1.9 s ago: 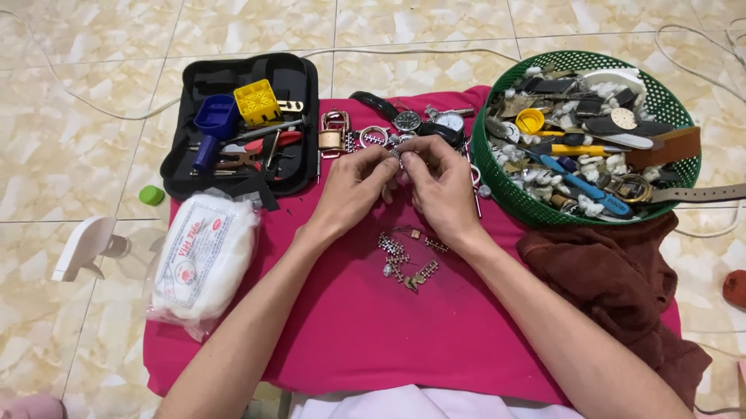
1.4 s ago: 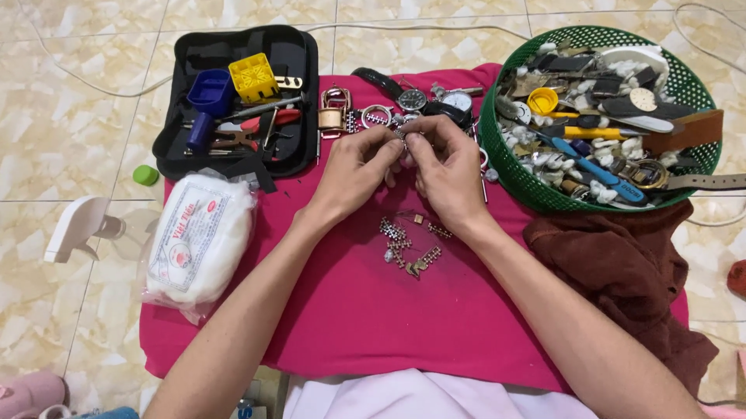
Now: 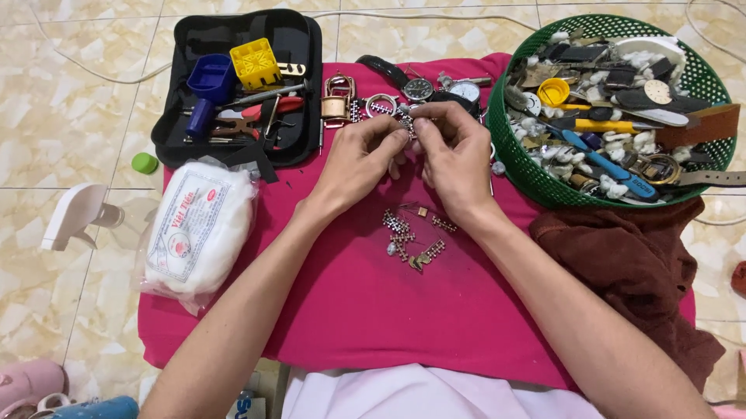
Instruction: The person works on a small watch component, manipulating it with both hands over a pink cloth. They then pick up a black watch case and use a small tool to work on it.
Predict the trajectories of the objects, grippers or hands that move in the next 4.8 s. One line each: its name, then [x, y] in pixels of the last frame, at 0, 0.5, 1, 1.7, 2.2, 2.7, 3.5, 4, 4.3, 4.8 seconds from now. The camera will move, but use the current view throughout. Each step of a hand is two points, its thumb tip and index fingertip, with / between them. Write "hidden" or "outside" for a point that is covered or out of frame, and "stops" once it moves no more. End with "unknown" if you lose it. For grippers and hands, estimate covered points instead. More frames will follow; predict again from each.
right hand: [422, 123]/[412, 110] [419, 123]/[409, 114] [419, 127]/[409, 115] [414, 134]/[404, 124] [417, 135]/[406, 127] [420, 130]/[410, 121] [412, 136]/[402, 127] [411, 134]/[400, 125] [414, 129]/[403, 119] [421, 125]/[410, 112]

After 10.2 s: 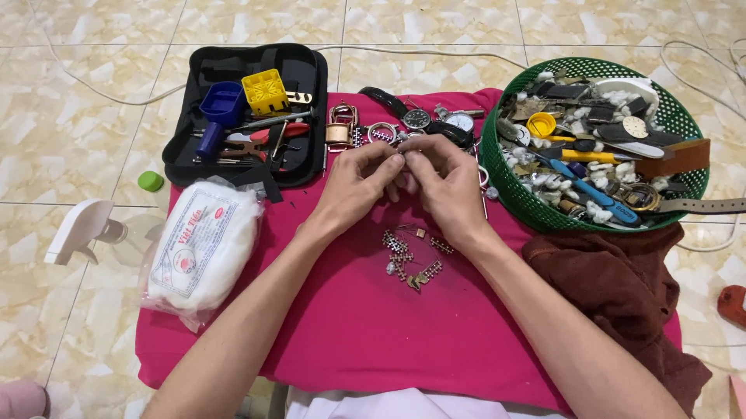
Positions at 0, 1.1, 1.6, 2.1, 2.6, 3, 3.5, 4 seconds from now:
left hand: [399, 159]/[409, 171] [397, 157]/[407, 168] [400, 157]/[404, 176] [396, 166]/[407, 175] [401, 160]/[403, 175] [400, 164]/[401, 184] [401, 162]/[403, 182] [401, 161]/[406, 179]

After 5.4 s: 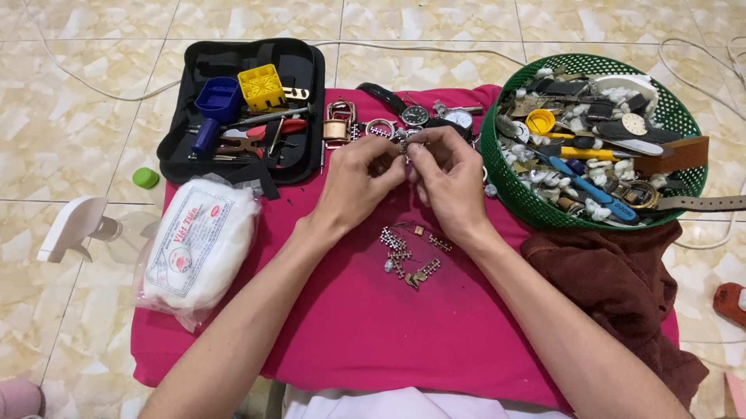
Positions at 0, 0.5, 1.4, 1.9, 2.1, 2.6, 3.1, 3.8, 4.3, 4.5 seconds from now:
right hand: [414, 147]/[411, 140] [413, 148]/[410, 140] [402, 158]/[391, 148] [410, 155]/[403, 145] [408, 156]/[400, 146] [415, 151]/[408, 144] [417, 151]/[408, 143] [419, 150]/[410, 141] [411, 156]/[404, 147] [418, 151]/[410, 142]

